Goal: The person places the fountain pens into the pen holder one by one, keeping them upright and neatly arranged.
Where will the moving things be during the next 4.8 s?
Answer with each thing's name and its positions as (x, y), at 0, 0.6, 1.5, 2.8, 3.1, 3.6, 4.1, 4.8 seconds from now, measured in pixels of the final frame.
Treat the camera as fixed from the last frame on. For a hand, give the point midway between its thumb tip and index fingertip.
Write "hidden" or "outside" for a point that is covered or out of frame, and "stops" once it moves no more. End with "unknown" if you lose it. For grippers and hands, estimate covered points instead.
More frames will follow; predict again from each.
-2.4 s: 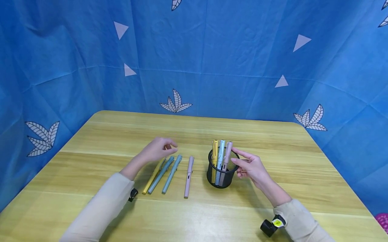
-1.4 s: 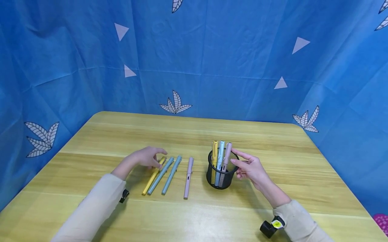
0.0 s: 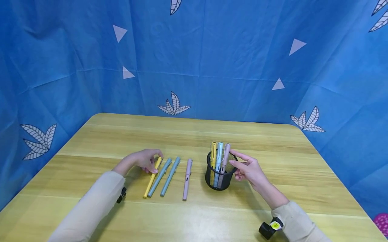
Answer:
yellow fountain pen: (153, 177) (152, 178) (150, 174) (159, 163) (161, 162) (164, 161) (170, 158) (180, 154)
left hand: (163, 164) (162, 164) (160, 160) (169, 150) (172, 148) (175, 148) (180, 144) (189, 140)

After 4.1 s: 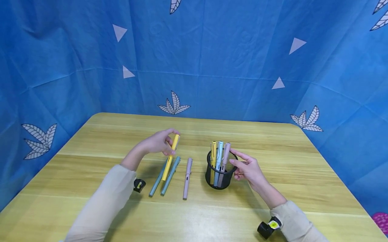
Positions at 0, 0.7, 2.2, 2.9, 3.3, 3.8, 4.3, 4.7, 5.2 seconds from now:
yellow fountain pen: (170, 157) (180, 154) (202, 139) (213, 143) (215, 148) (216, 155) (215, 159) (217, 164) (217, 164)
left hand: (180, 144) (189, 139) (205, 121) (215, 125) (219, 131) (220, 139) (221, 144) (220, 147) (218, 147)

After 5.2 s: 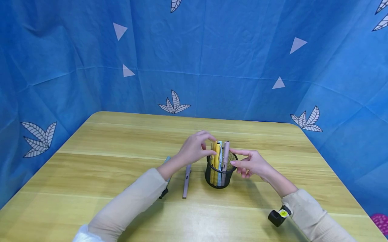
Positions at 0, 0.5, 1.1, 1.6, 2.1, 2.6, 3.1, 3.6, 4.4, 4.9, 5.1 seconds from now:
left hand: (217, 147) (213, 145) (207, 147) (202, 148) (195, 148) (189, 149) (181, 154) (175, 158) (170, 163) stops

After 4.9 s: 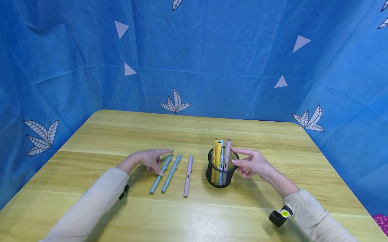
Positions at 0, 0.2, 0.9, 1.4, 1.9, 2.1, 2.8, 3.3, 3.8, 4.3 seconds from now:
light blue fountain pen: (161, 174) (160, 174) (160, 175) (158, 176) (157, 175) (157, 174) (159, 166) (163, 161) (169, 158) (178, 154)
left hand: (171, 162) (171, 163) (171, 165) (169, 165) (168, 163) (167, 161) (168, 154) (172, 149) (178, 145) (187, 141)

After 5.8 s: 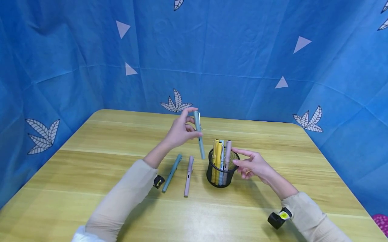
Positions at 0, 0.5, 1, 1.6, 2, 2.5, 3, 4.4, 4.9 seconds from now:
light blue fountain pen: (200, 136) (206, 135) (214, 135) (221, 136) (223, 139) (226, 143) (226, 148) (224, 161) (224, 162)
left hand: (201, 121) (207, 120) (215, 121) (223, 123) (226, 125) (231, 130) (231, 135) (229, 146) (227, 144)

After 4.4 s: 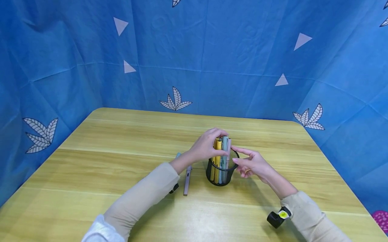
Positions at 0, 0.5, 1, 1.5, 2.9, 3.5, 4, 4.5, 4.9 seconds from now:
left hand: (229, 144) (226, 142) (222, 140) (217, 138) (199, 139) (192, 141) (185, 144) (181, 153) (180, 157)

